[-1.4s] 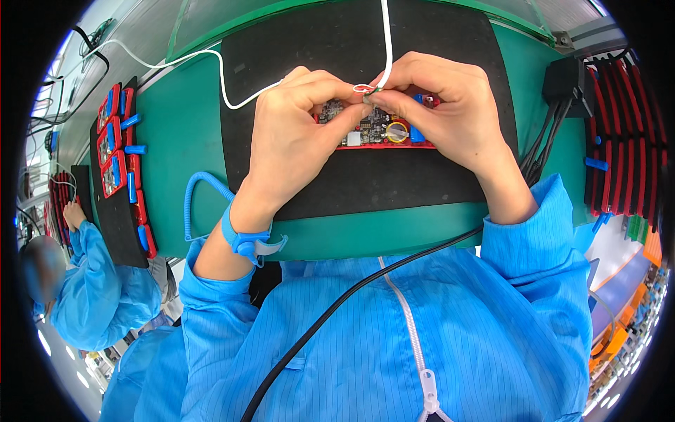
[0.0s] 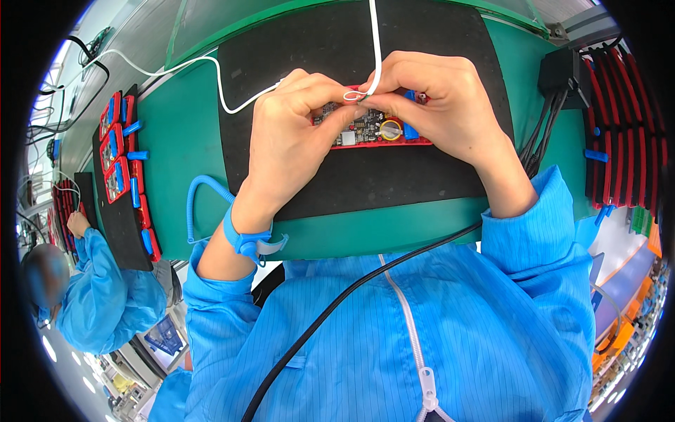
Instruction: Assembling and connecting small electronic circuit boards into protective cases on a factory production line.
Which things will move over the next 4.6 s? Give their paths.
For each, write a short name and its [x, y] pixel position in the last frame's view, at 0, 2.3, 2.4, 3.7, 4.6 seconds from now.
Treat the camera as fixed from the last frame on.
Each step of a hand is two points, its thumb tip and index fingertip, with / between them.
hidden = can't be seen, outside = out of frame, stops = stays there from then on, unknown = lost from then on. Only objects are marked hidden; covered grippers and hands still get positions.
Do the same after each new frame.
white USB cable: [217, 63] [217, 63] [217, 63] [216, 57] [202, 79]
white test probe cable: [377, 51] [378, 55] [378, 55] [381, 47] [394, 25]
left hand: [358, 112]/[354, 98] [356, 110]/[357, 96] [356, 110]/[357, 96] [287, 94]/[283, 73] [293, 117]/[294, 104]

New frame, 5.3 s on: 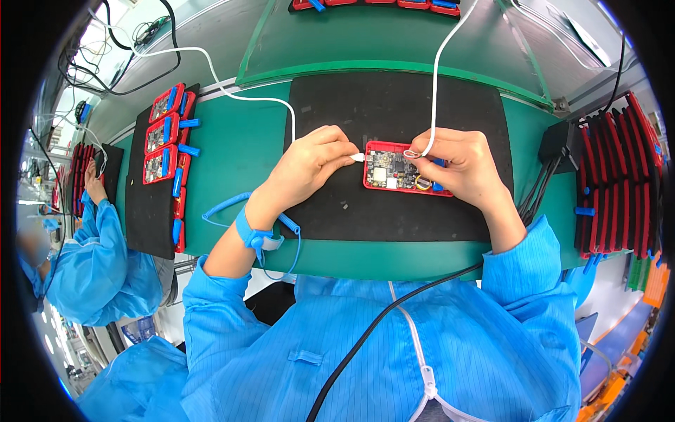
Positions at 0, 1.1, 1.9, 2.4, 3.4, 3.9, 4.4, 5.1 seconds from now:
white test probe cable: [435, 103] [417, 83] stops
right hand: [415, 161]/[413, 151] [401, 162]/[397, 152] stops

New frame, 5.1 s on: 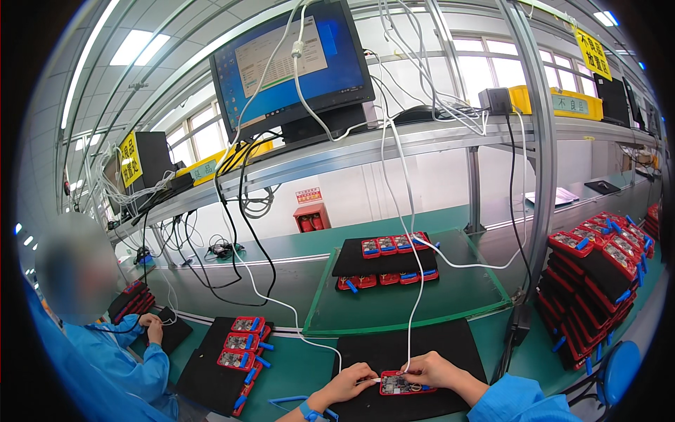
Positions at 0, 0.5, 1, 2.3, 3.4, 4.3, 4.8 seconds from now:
red case with circuit board: [405, 383] [405, 383] [405, 383] [405, 383] [382, 310] [353, 249] [354, 249]
white test probe cable: [409, 330] [409, 330] [409, 330] [412, 335] [449, 318] [446, 328] [444, 322]
right hand: [403, 378]/[401, 373] [403, 379]/[401, 373] [403, 379]/[400, 373] [408, 373]/[407, 370] [443, 347]/[444, 343] [440, 355]/[441, 349] [437, 355]/[437, 354]

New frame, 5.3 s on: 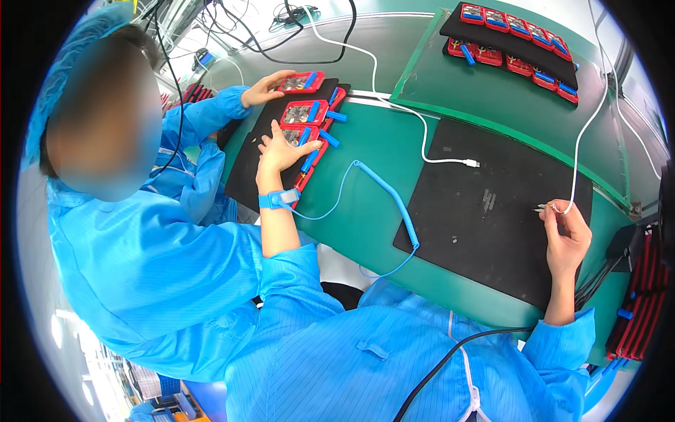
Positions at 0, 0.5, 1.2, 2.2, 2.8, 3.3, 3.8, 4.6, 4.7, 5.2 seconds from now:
red case with circuit board: [299, 136] [417, 155] [501, 215] [501, 225] stops
white test probe cable: [576, 169] [579, 167] [571, 176] [538, 184] [528, 183] [527, 183] [528, 185] stops
left hand: [320, 149]/[274, 122] [416, 195]/[406, 112] [480, 234]/[509, 183] [502, 209]/[504, 203] [499, 213]/[500, 207] stops
right hand: [549, 207]/[549, 206] [552, 202]/[555, 196] [546, 203]/[549, 196] [515, 209]/[517, 200] [509, 209]/[512, 202] stops

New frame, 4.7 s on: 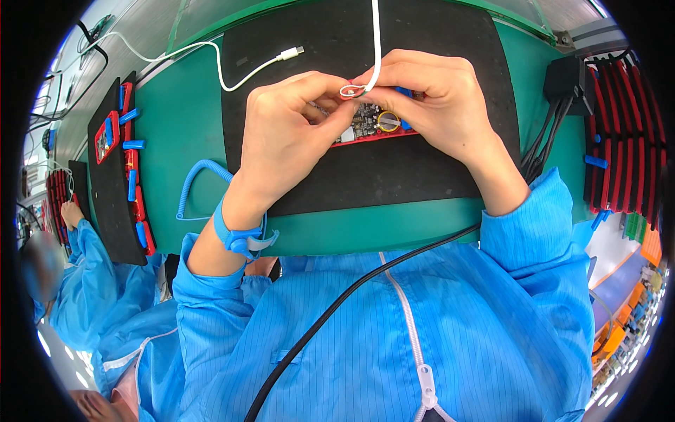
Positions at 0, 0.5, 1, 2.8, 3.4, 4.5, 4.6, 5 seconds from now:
white USB cable: [216, 46] [216, 46] [216, 46] [212, 83] stops
white test probe cable: [378, 46] [381, 49] [380, 48] [395, 30] [388, 30] [370, 4] stops
left hand: [347, 106]/[353, 87] [352, 105]/[354, 91] [351, 105]/[348, 96] [288, 127]/[293, 114] [296, 114]/[296, 103] [305, 115]/[307, 95] stops
right hand: [362, 95]/[362, 84] [368, 96]/[358, 82] [365, 100]/[366, 89] [375, 98]/[369, 89] [374, 94]/[364, 84] [358, 95]/[351, 87] stops

